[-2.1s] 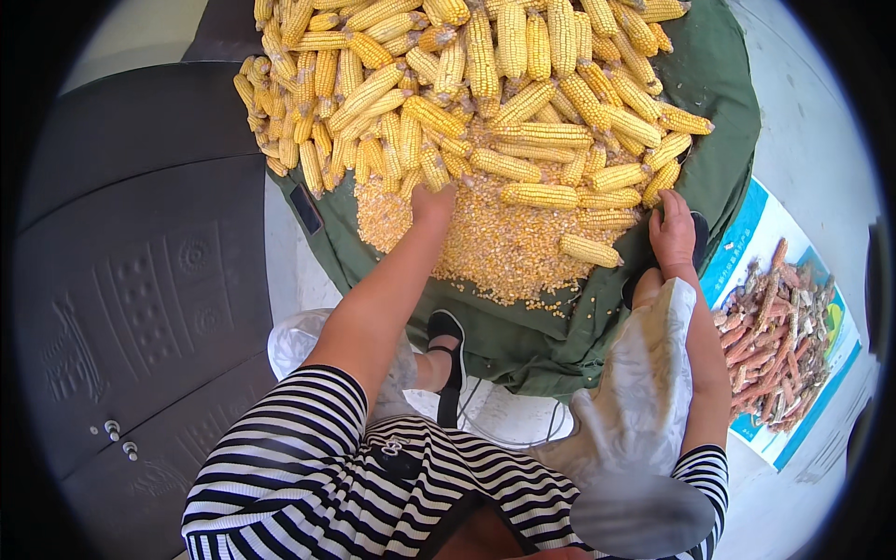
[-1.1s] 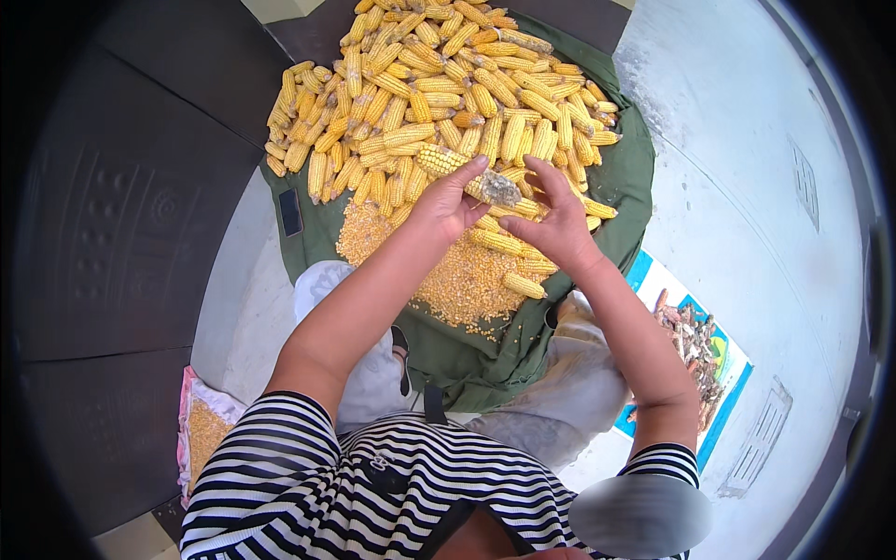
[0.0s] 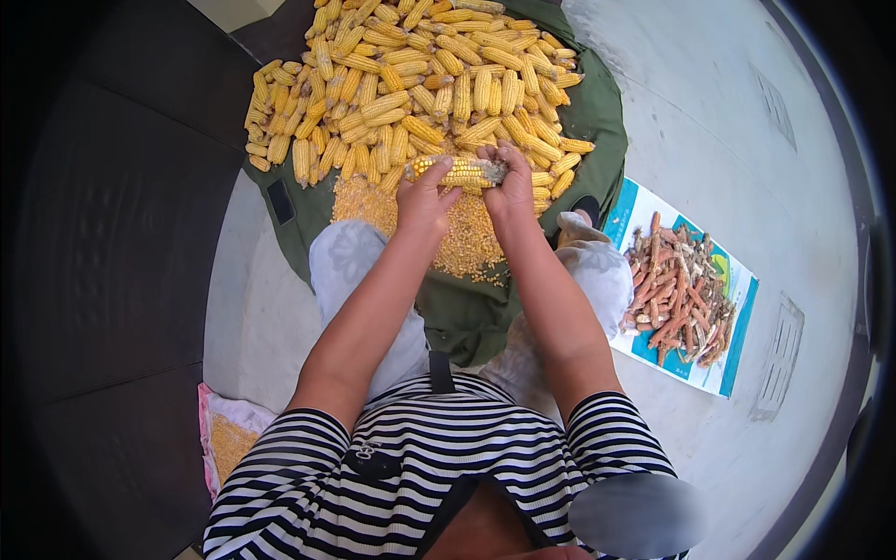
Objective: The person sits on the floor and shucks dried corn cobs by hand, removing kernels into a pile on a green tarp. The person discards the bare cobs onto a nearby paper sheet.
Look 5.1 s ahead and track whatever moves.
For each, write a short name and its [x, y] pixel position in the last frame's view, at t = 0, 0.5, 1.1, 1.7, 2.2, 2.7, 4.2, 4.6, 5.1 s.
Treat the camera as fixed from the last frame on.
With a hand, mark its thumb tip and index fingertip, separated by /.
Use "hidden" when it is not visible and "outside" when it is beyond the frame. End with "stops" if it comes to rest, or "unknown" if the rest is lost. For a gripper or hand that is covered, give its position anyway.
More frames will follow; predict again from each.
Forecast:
yellow corn cob with a grey moldy tip: [456, 172] [458, 168] [488, 174] [485, 174] [484, 176] [489, 178] [503, 158] [507, 152] [509, 152]
left hand: [447, 163]/[435, 155] [452, 170]/[439, 155] [487, 208]/[477, 174] [477, 204]/[470, 161] [478, 203]/[475, 158] [478, 187]/[484, 182] [516, 183]/[510, 165] [518, 177]/[513, 161] [520, 177]/[514, 157]
right hand: [502, 147]/[499, 140] [514, 138]/[501, 140] [532, 138]/[519, 138] [525, 129]/[512, 128] [518, 125]/[508, 124] [537, 130]/[525, 126] [527, 136]/[521, 126] [532, 138]/[530, 119] [532, 138]/[530, 119]

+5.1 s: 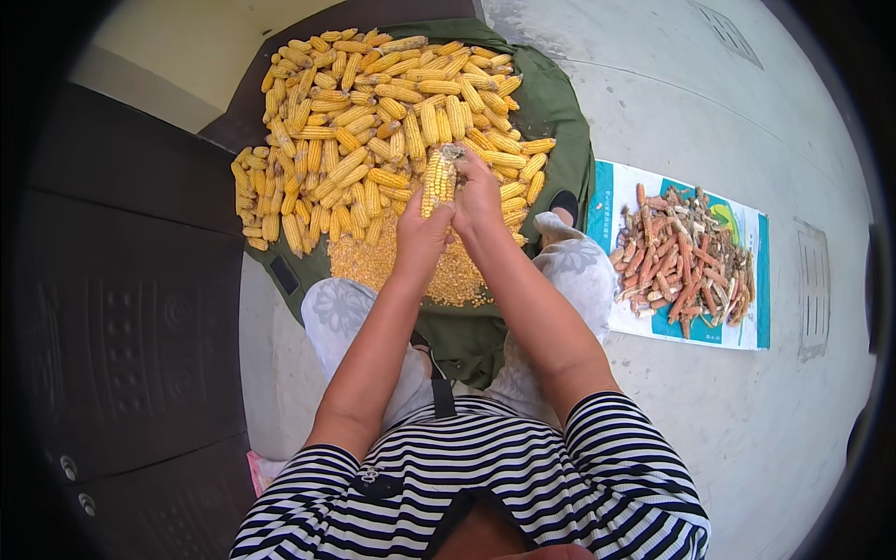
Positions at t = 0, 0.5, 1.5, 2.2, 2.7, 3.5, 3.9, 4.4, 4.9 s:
yellow corn cob with a grey moldy tip: [440, 182] [442, 182] [437, 184] [439, 185] [443, 185] [447, 190] [458, 190] [461, 195] [463, 196]
left hand: [451, 202]/[445, 184] [453, 204]/[447, 186] [447, 205]/[441, 185] [447, 205]/[445, 193] [450, 206]/[448, 197] [447, 203]/[448, 203] [458, 206]/[459, 204] [441, 197]/[463, 199] [452, 195]/[470, 200]
right hand: [458, 161]/[454, 143] [465, 162]/[458, 141] [453, 167]/[452, 143] [455, 163]/[456, 143] [461, 169]/[456, 144] [459, 151]/[463, 140] [486, 147]/[476, 145] [505, 150]/[487, 146] [498, 156]/[487, 154]

